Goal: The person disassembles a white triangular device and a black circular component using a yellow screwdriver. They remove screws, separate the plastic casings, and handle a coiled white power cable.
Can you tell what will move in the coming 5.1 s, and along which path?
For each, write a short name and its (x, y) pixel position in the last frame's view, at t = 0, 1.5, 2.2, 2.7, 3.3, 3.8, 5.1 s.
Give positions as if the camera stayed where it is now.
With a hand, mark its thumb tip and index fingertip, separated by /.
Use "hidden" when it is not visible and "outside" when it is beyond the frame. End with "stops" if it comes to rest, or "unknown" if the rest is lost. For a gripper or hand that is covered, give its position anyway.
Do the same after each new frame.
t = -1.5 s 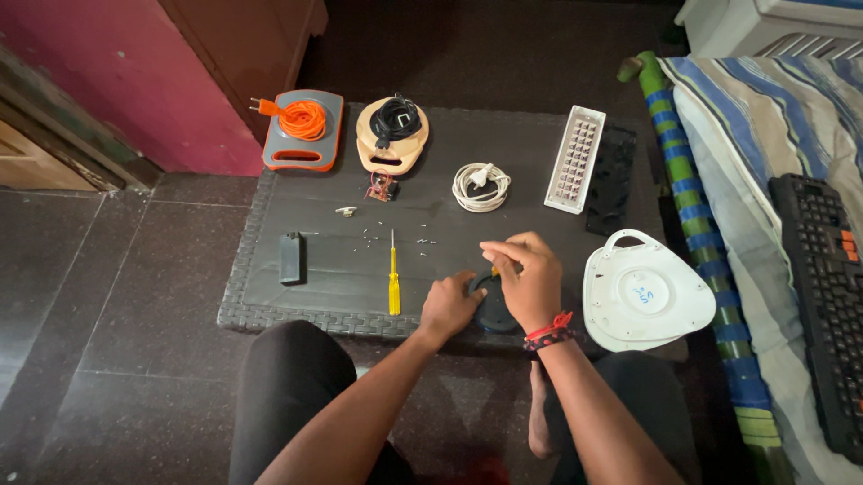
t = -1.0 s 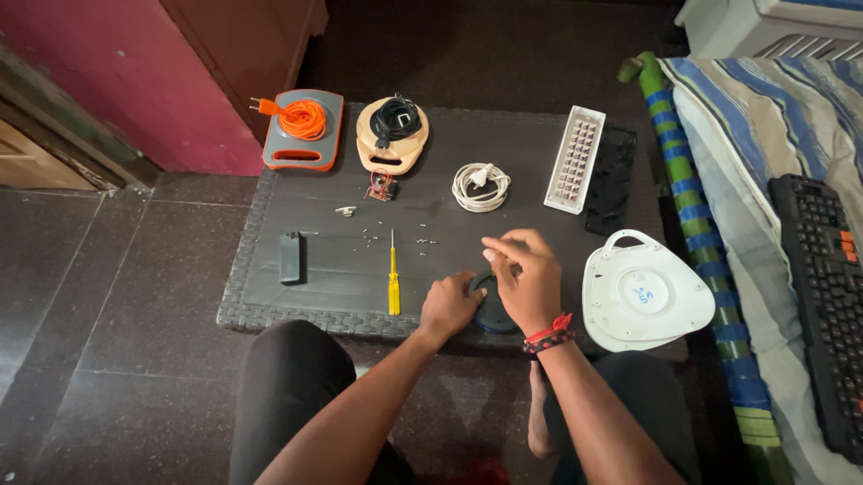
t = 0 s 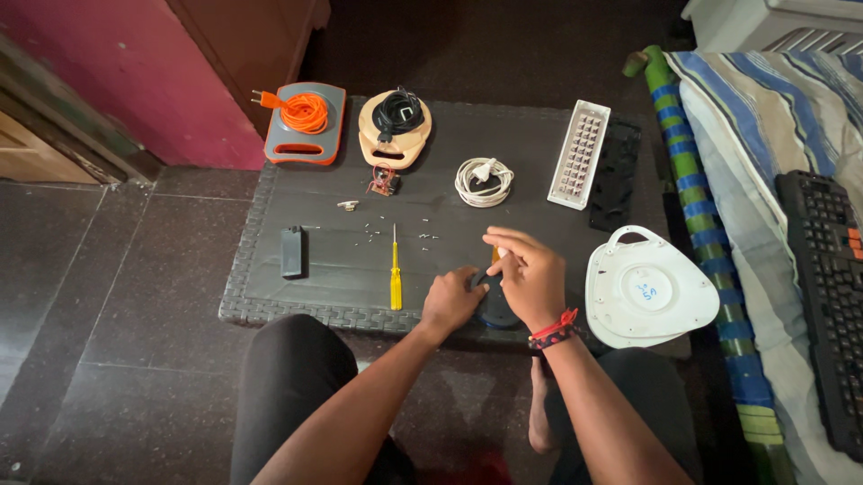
amber-handled screwdriver: (496, 256) (496, 261) (513, 256) (550, 281) hidden hidden (516, 282)
black round casing: (494, 300) (493, 301) (490, 296) (492, 293) (487, 286) (477, 286) (484, 289)
left hand: (486, 288)/(476, 271) (486, 290)/(477, 273) (475, 282)/(455, 275) (497, 339)/(480, 260) (499, 307)/(475, 256) (490, 303)/(457, 254) (500, 313)/(465, 258)
right hand: (500, 248)/(487, 239) (500, 248)/(489, 237) (522, 242)/(506, 229) (576, 237)/(569, 225) (517, 307)/(499, 298) (514, 315)/(500, 291) (507, 283)/(504, 278)

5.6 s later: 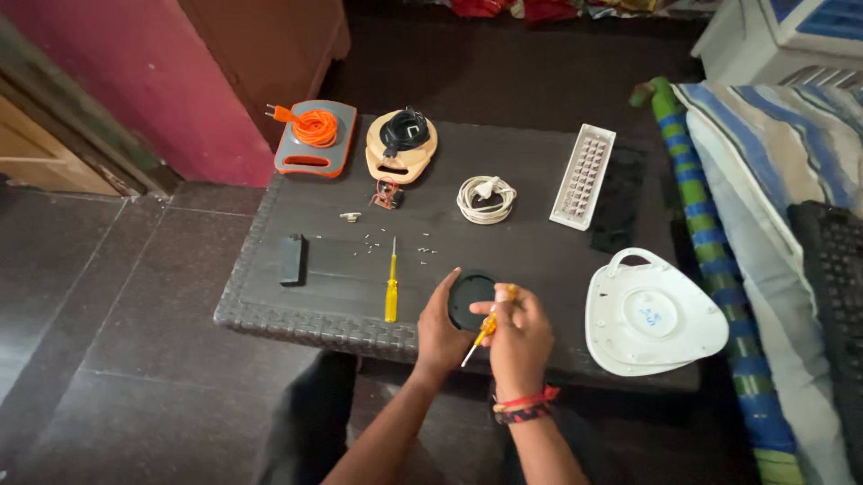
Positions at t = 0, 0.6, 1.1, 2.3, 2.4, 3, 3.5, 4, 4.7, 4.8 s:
amber-handled screwdriver: (487, 327) (499, 271) (512, 252) (505, 250) (489, 257) (486, 261) (499, 269) (486, 258) stops
left hand: (486, 325)/(455, 271) (486, 331)/(454, 259) (472, 310)/(456, 243) (464, 311)/(461, 263) (460, 315)/(459, 264) (451, 304)/(450, 259) (486, 328)/(449, 264) (486, 336)/(450, 271) stops
right hand: (501, 290)/(496, 291) (515, 252)/(526, 232) (512, 242)/(532, 218) (510, 237)/(525, 227) (489, 247)/(507, 236) (481, 251)/(503, 244) (503, 238)/(509, 236) (479, 253)/(503, 247) (477, 260)/(501, 254) (475, 261)/(499, 255)

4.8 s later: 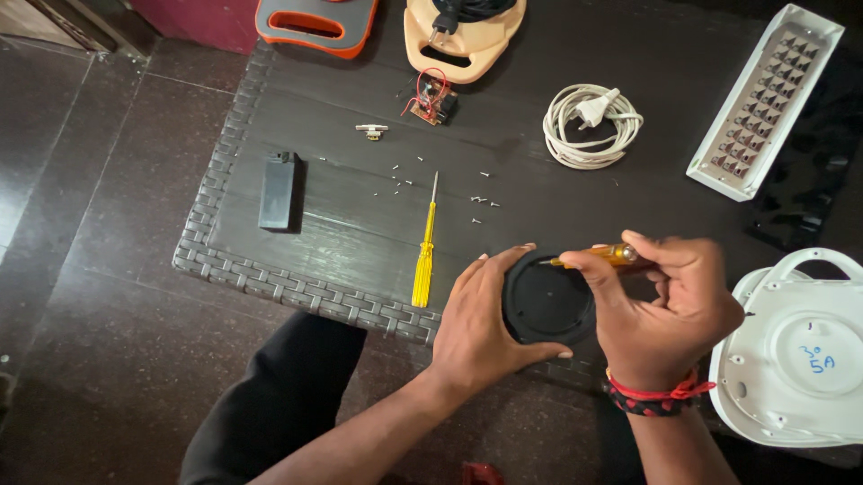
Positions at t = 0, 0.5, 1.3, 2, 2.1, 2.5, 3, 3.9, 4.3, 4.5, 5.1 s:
amber-handled screwdriver: (595, 257) (562, 258) (599, 264) (574, 270) (579, 271) (571, 270) stops
black round casing: (549, 299) (539, 301) (551, 301) (553, 301) (556, 301) (543, 298) (544, 300) (539, 298) (537, 298) stops
left hand: (564, 356)/(522, 247) (559, 349)/(530, 252) (536, 354)/(544, 243) (533, 355)/(544, 242) (533, 356)/(547, 241) (529, 354)/(546, 245) stops
right hand: (580, 251)/(630, 249) (528, 256)/(567, 238) (601, 251)/(608, 239) (577, 248)/(588, 219) (588, 249)/(599, 219) (582, 248)/(559, 224) (557, 248)/(563, 231) (588, 246)/(571, 226) (567, 250)/(576, 237) (588, 249)/(578, 225) (578, 262)/(572, 244)

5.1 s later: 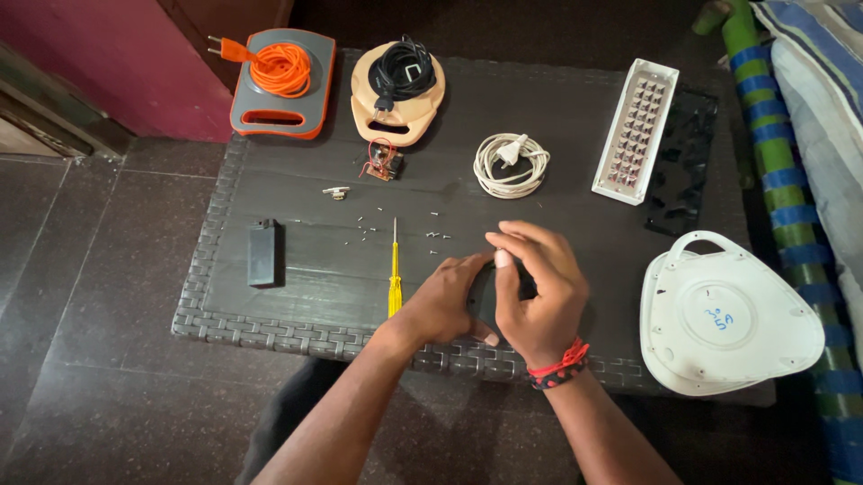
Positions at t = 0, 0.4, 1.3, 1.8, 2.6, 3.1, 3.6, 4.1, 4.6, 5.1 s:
black round casing: (487, 299) (491, 303) (490, 302) (499, 302) (491, 303) (492, 302) (491, 300) (520, 278) (473, 242) (479, 263)
left hand: (490, 345)/(493, 254) (491, 346)/(493, 255) (489, 347)/(492, 253) (493, 347)/(489, 261) (493, 343)/(493, 261) (494, 345)/(493, 263) (498, 342)/(496, 241) (544, 312)/(499, 223) (470, 234)/(505, 233) (463, 240)/(492, 250)
right hand: (502, 250)/(494, 236) (501, 245)/(494, 231) (508, 248)/(489, 234) (498, 254)/(521, 250) (486, 249)/(487, 237) (491, 250)/(497, 237) (513, 244)/(489, 228) (606, 216)/(594, 206) (485, 282)/(522, 207) (491, 287)/(519, 218)

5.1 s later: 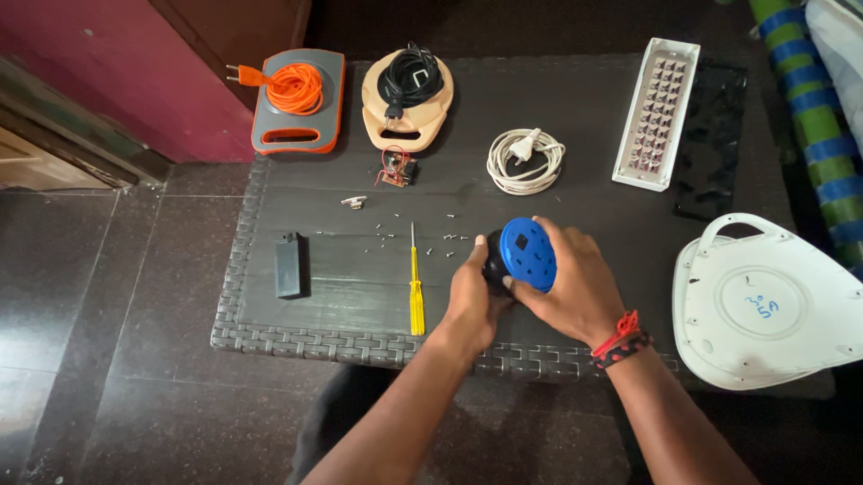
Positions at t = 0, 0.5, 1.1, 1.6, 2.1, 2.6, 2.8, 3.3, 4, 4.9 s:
amber-handled screwdriver: hidden hidden hidden hidden hidden (559, 256) (557, 263) (569, 242) (581, 238) (581, 238)
black round casing: (498, 264) (494, 248) (477, 229) (534, 238) (559, 235) (532, 283) (528, 290) (534, 270) stops
blue round socket plate: (529, 255) (524, 248) (625, 228) (618, 210) stops
left hand: (480, 242)/(511, 250) (472, 234)/(482, 263) (426, 221)/(456, 225) (506, 238)/(539, 245) (554, 313)/(532, 254) (496, 256)/(466, 203) (489, 249)/(456, 203) (517, 233)/(518, 196) (514, 226)/(525, 189) (511, 191)/(508, 177)
right hand: (509, 288)/(534, 216) (507, 282)/(534, 202) (651, 207)/(614, 230) (563, 228)/(563, 218) (586, 228)/(582, 215) (551, 258)/(542, 243) (535, 259)/(533, 242) (572, 250)/(567, 216) (565, 215)/(587, 172) (585, 218)/(599, 182)

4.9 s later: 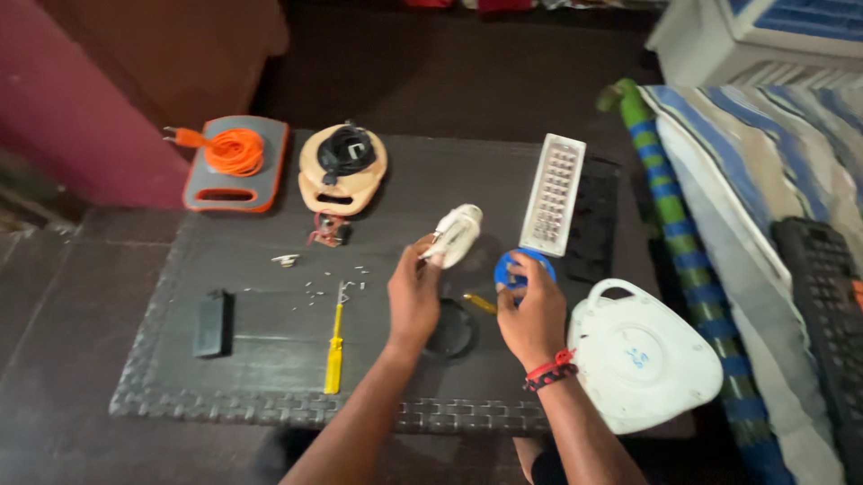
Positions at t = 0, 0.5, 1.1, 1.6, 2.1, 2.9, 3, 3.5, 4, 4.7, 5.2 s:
coiled white power cable: (456, 236) (492, 257) (467, 281) (459, 314) (441, 315) (447, 297) (446, 294) (425, 280) (429, 279) (451, 301) (439, 308)
left hand: (437, 258)/(435, 245) (459, 264)/(482, 261) (442, 272)/(454, 265) (455, 286)/(446, 284) (444, 283)/(439, 309) (433, 269)/(445, 292) (423, 266)/(444, 289) (425, 270)/(418, 271) (437, 278)/(422, 276) (448, 284)/(454, 285) (415, 268)/(447, 295)
right hand: (502, 284)/(513, 253) (520, 271)/(507, 250) (514, 274)/(494, 269) (476, 286)/(470, 284) (455, 297)/(457, 277) (497, 279)/(487, 260) (489, 284)/(481, 251) (470, 292)/(484, 260) (458, 301)/(454, 272) (478, 277)/(454, 279) (448, 306)/(458, 258)

